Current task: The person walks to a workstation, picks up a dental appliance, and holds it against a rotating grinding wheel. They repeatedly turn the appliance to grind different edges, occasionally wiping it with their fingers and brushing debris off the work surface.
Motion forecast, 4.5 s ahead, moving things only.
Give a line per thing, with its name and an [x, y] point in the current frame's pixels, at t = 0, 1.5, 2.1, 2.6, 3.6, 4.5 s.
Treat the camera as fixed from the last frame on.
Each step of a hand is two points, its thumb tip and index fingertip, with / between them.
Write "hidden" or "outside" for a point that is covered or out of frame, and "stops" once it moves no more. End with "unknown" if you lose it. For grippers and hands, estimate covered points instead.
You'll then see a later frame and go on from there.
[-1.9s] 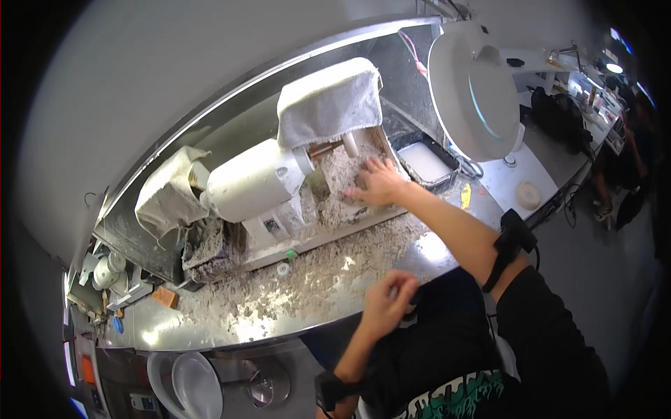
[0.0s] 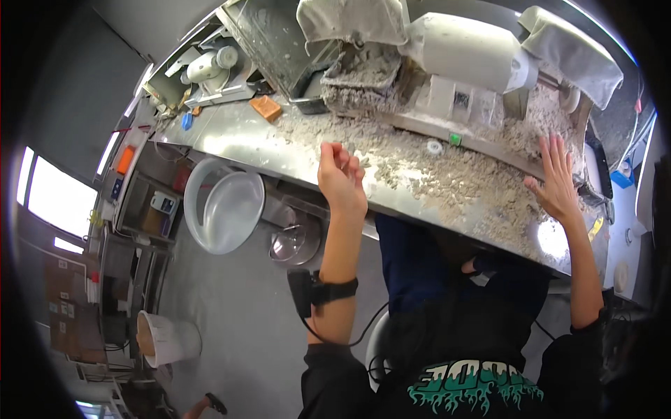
left hand: [326, 141]/[339, 146] [329, 155]/[327, 159] [277, 141]/[279, 140] [275, 136]/[278, 135] [389, 117]/[379, 129] [462, 141]/[457, 128]
right hand: [528, 174]/[548, 132] [357, 299]/[365, 292] [356, 268]/[354, 252] [355, 258]/[347, 250] [378, 300]/[374, 289] [466, 245]/[462, 223]

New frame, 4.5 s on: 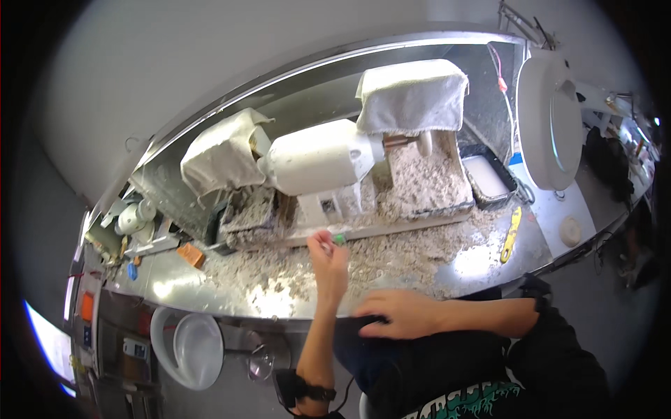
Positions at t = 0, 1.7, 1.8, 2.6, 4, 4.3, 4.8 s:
clear dental appliance: [327, 247] [425, 222] [427, 224] [547, 237] [491, 281] [506, 267] [531, 256]
left hand: [336, 248]/[328, 239] [433, 207]/[435, 200] [437, 211]/[439, 202] [542, 235]/[528, 231] [495, 283]/[499, 275] [518, 255]/[513, 211] [525, 245]/[547, 217]
right hand: [367, 333]/[359, 316] [463, 174]/[464, 171] [464, 175]/[466, 172] [470, 174]/[476, 168] [453, 160]/[449, 158] [456, 166]/[453, 160] [460, 171]/[455, 154]

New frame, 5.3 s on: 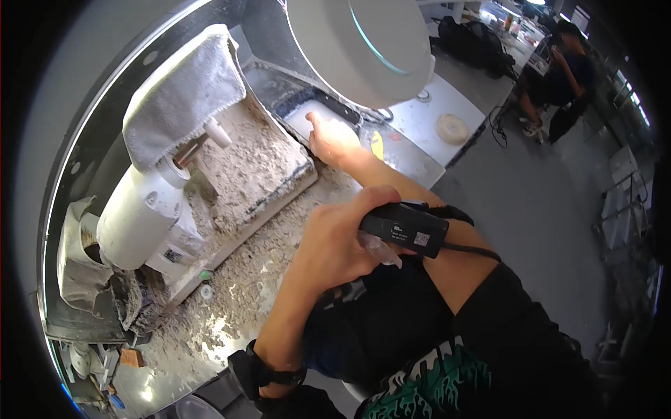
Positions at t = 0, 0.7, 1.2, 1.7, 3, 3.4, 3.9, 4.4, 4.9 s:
clear dental appliance: [381, 249] [381, 225] [297, 238] [235, 201] [244, 189] [233, 208] [241, 193] [248, 179] [255, 167]
left hand: [397, 247]/[390, 198] [395, 230]/[392, 181] [307, 217]/[300, 203] [234, 205]/[225, 195] [242, 206]/[241, 194] [232, 198]/[230, 192] [268, 212]/[259, 188] [272, 211]/[273, 202] [246, 173]/[250, 169]
right hand: [314, 134]/[310, 119] [288, 134]/[286, 122] [304, 114]/[310, 113] [324, 138]/[326, 134] [250, 184]/[249, 168] [264, 210]/[265, 195] [217, 219]/[210, 200] [249, 206]/[251, 175] [260, 167]/[264, 157]

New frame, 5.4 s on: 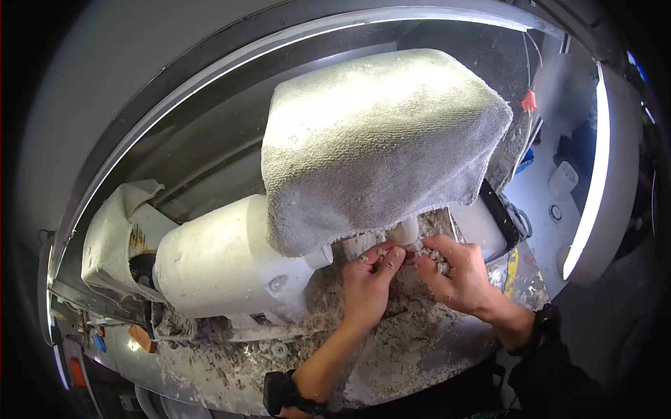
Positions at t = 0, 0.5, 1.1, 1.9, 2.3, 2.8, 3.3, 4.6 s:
clear dental appliance: [410, 255] [412, 252] [416, 250] [391, 285] [398, 300] [404, 272] [407, 252] [413, 250]
left hand: [397, 250]/[398, 245] [402, 250]/[406, 245] [401, 247]/[410, 248] [383, 291]/[382, 276] [389, 310]/[386, 292] [418, 300]/[420, 289] [390, 257]/[389, 246] [399, 249]/[402, 247]
right hand: [422, 263]/[425, 247] [422, 261]/[424, 250] [422, 265]/[428, 250] [404, 295]/[404, 244] [380, 315]/[382, 290] [414, 311]/[410, 283] [412, 271]/[421, 261] [421, 262]/[422, 266]

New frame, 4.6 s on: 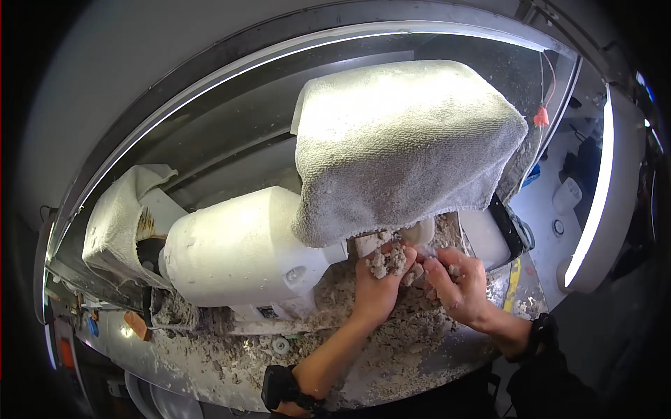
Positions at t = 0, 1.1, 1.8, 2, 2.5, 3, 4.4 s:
left hand: [409, 250]/[411, 249] [406, 250]/[405, 244] [406, 248]/[408, 245] [402, 246]/[405, 242] [399, 251]/[400, 243] [410, 245]/[408, 243] [399, 244]/[396, 240]
right hand: [430, 263]/[430, 268] [430, 256]/[429, 253] [432, 256]/[434, 255] [425, 254]/[428, 254] [418, 255]/[419, 254] [430, 264]/[437, 260] [421, 259]/[424, 247]

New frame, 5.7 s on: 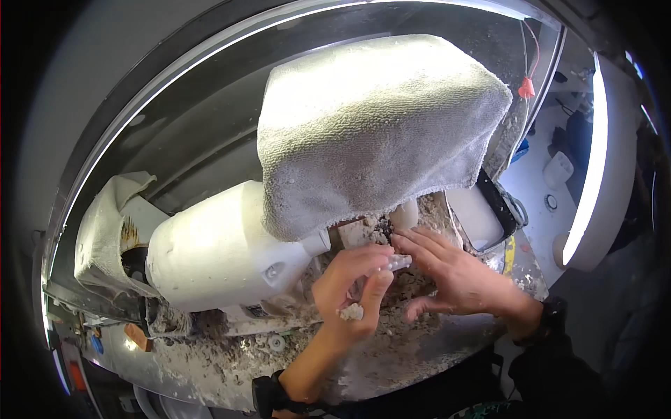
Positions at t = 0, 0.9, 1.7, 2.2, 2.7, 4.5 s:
clear dental appliance: [395, 263] hidden [412, 233] [426, 244] [426, 246] [420, 241]
left hand: [393, 270]/[388, 254] [423, 290]/[423, 268] [390, 223]/[390, 220] [406, 234]/[406, 232] [408, 234]/[409, 233] [405, 227]/[413, 235]
right hand: [407, 303]/[405, 240] [424, 288]/[420, 268] [412, 250]/[418, 228] [423, 257]/[433, 244] [424, 258]/[429, 255] [419, 254]/[429, 246]

